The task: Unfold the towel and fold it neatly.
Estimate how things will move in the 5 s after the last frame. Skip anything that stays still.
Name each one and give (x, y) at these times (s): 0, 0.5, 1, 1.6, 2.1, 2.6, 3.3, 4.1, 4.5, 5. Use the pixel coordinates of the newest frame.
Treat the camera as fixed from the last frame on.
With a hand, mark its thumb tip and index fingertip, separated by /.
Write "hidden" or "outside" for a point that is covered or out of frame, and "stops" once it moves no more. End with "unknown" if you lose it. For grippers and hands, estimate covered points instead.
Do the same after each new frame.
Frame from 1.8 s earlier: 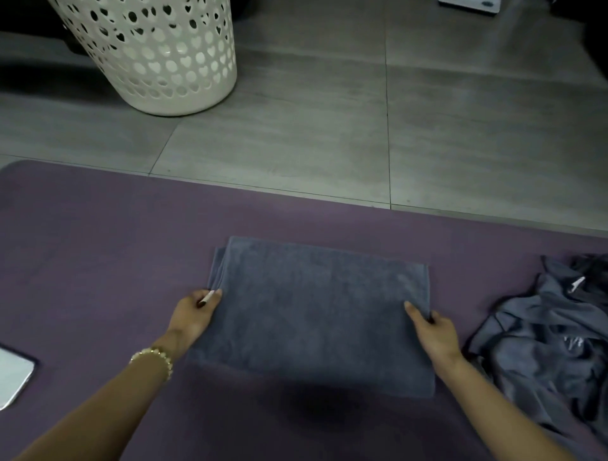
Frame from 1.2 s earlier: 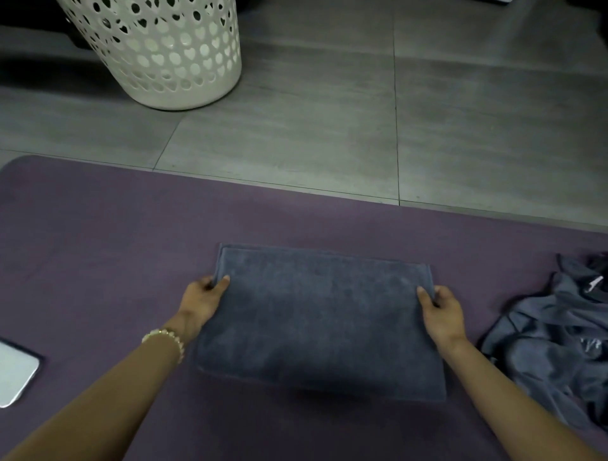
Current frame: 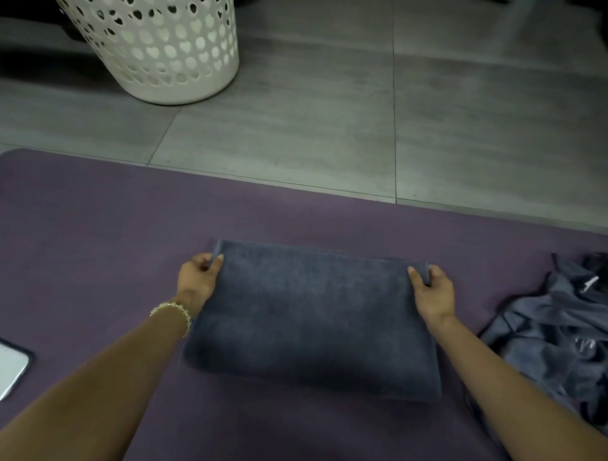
plain blue-gray towel: (315, 318) (309, 315) (370, 322) (376, 321) (369, 324) (373, 326) (274, 209) (278, 234) (280, 238) (272, 234)
left hand: (223, 254)/(222, 259) (230, 288)/(214, 288) (380, 300)/(380, 258) (369, 308)/(359, 278) (376, 275)/(363, 242) (383, 287)/(377, 274) (226, 185)/(223, 164) (253, 259)/(252, 227) (270, 251)/(266, 220) (330, 259)/(314, 239)
right hand: (412, 267)/(416, 281) (388, 281)/(402, 259) (417, 293)/(383, 300) (419, 287)/(421, 301) (421, 297)/(431, 311) (427, 300)/(428, 313) (330, 196)/(328, 192) (306, 242)/(322, 219) (333, 210)/(339, 201) (451, 267)/(451, 259)

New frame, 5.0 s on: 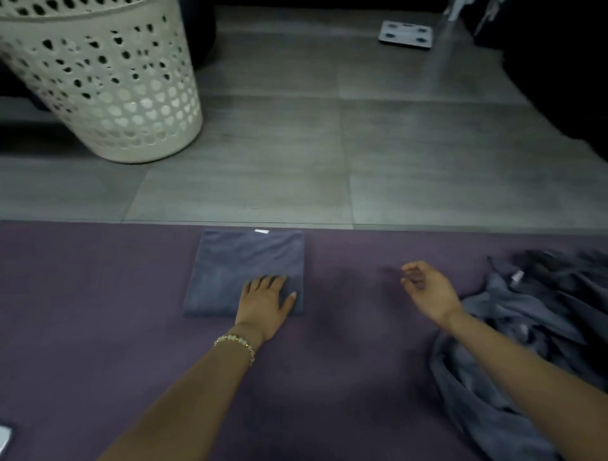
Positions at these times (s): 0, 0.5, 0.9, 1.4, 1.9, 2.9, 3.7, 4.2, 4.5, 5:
blue-gray towel with white logo: hidden outside outside outside hidden hidden (224, 412) (291, 378) (306, 370) (292, 346)
left hand: (298, 289)/(285, 272) (471, 354)/(441, 333) (580, 349)/(548, 325) outside unknown
right hand: (403, 282)/(403, 274) outside outside unknown

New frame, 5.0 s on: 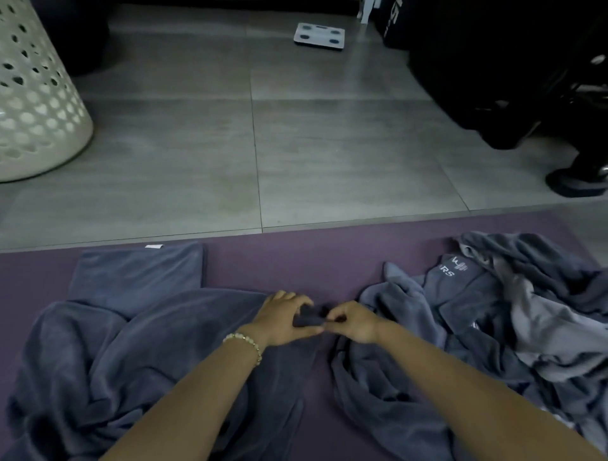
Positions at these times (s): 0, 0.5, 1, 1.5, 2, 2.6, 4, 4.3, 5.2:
blue-gray towel with white logo: (171, 371) (262, 395) (431, 368) (321, 363) (326, 364) outside (198, 361) (171, 384) (202, 357)
left hand: (325, 326)/(313, 305) (370, 251)/(373, 262) (421, 190)/(421, 200) (396, 379)/(386, 337) (402, 381)/(395, 343) (160, 358)/(159, 286) (36, 379)/(41, 384) (9, 367)/(41, 362) (6, 431)/outside
right hand: (320, 325)/(324, 333) (378, 340)/(350, 323) (567, 249)/(536, 244) (486, 399)/(501, 425) (584, 438)/(587, 456) (459, 408)/(474, 336) (103, 336)/(137, 308) (64, 345)/(88, 343) (69, 444)/(87, 412)

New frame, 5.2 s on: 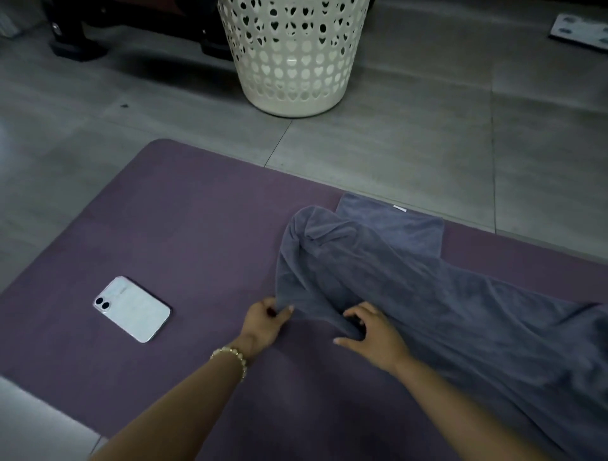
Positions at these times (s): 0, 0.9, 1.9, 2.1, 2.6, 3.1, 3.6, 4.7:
blue-gray towel with white logo: (442, 328) (521, 376) outside outside outside hidden hidden hidden
left hand: (291, 306)/(285, 313) (361, 287)/(366, 286) outside outside outside unknown
right hand: (334, 340)/(340, 322) (431, 339)/(428, 321) outside outside outside unknown

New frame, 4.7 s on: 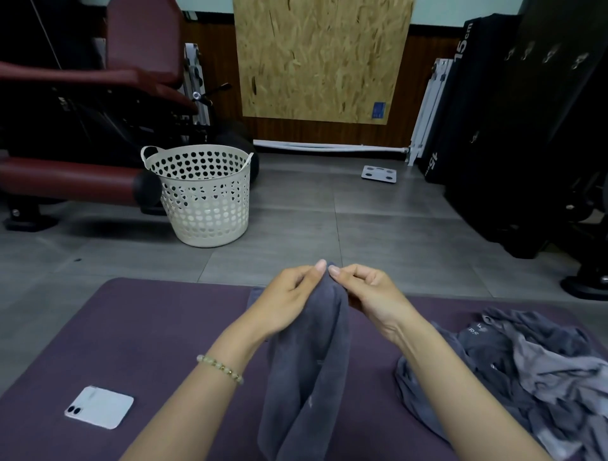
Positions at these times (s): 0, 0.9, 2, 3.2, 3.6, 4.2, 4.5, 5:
blue-gray towel with white logo: (309, 366) (337, 302) (307, 387) (307, 379) (308, 370) (327, 295) (323, 271) (332, 309)
left hand: (326, 261)/(338, 283) (291, 215)/(311, 231) (289, 348)/(289, 351) (307, 342)/(311, 348) (293, 321)/(295, 332) (232, 222)/(237, 234) (199, 173)/(205, 183) (188, 169)/(195, 183)
right hand: (328, 270)/(331, 281) (409, 267)/(393, 281) (325, 373)/(329, 378) (312, 346)/(312, 339) (323, 337)/(328, 343) (410, 268)/(416, 266) (472, 226)/(461, 237) (469, 201)/(453, 223)

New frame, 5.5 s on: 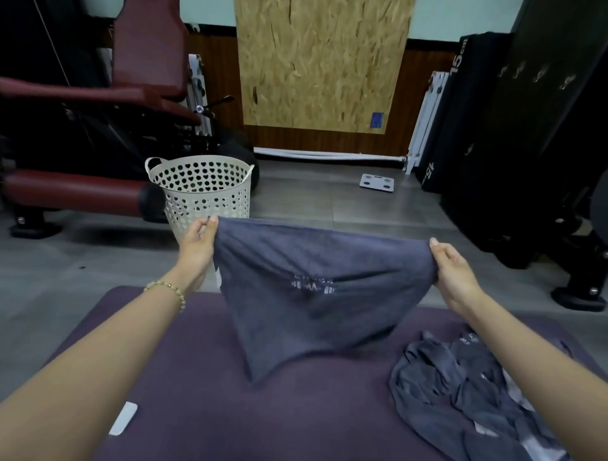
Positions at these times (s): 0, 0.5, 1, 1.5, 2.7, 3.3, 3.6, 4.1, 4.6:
blue-gray towel with white logo: (313, 290) (309, 380) (307, 403) (304, 405) (303, 412) (304, 408) (303, 407) (323, 402) (332, 404)
left hand: (216, 217)/(221, 227) (235, 331)/(237, 343) (245, 363)/(242, 375) (255, 363)/(253, 371) (250, 361)/(252, 368) (252, 371)/(237, 371) (254, 396)/(241, 393) (313, 388)/(314, 363) (323, 403)/(323, 385)
right hand: (429, 235)/(424, 251) (382, 357)/(387, 373) (370, 380)/(376, 392) (366, 378)/(369, 386) (362, 382)/(360, 386) (362, 378)/(374, 374) (317, 410)/(320, 389) (349, 389)/(334, 394) (348, 389)/(347, 391)

